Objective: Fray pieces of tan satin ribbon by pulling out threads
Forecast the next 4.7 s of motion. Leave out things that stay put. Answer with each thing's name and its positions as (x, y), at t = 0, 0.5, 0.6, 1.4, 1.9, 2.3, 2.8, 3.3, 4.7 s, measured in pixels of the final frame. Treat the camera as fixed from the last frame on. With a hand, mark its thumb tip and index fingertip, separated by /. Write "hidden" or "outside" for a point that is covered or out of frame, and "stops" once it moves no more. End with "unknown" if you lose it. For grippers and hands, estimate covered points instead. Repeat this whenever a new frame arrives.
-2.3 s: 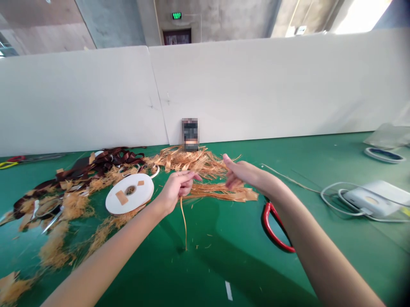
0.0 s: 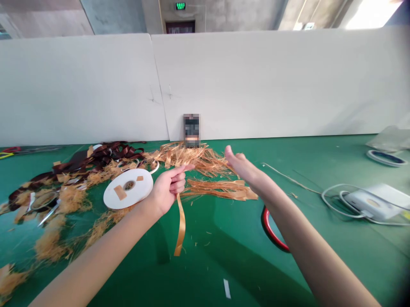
tan satin ribbon piece with frayed end: (180, 205) (183, 205) (185, 207) (183, 209) (186, 213) (186, 213) (182, 214) (182, 213) (176, 210)
left hand: (185, 167)/(192, 167) (191, 170)/(195, 174) (194, 170)/(198, 173) (191, 179)/(196, 182) (198, 192)/(198, 185) (197, 201)/(201, 186) (200, 204)/(201, 194) (195, 199)/(196, 193) (193, 198)/(193, 189)
right hand: (223, 146)/(219, 156) (219, 154)/(215, 202) (213, 157)/(210, 181) unknown

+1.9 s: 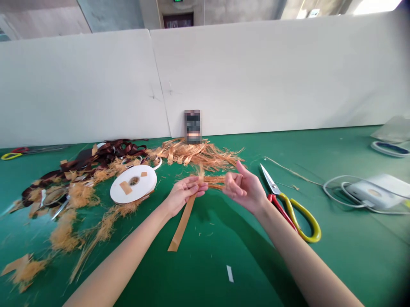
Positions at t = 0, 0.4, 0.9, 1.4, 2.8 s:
tan satin ribbon piece with frayed end: (190, 206) (190, 206) (186, 207) (185, 205) (180, 203)
left hand: (201, 186)/(200, 180) (200, 194)/(203, 180) (202, 197)/(204, 188) (198, 192)/(198, 187) (196, 192)/(196, 183)
right hand: (235, 162)/(229, 181) (226, 168)/(225, 195) (268, 152)/(233, 151) (227, 175)/(224, 216) (233, 164)/(214, 176)

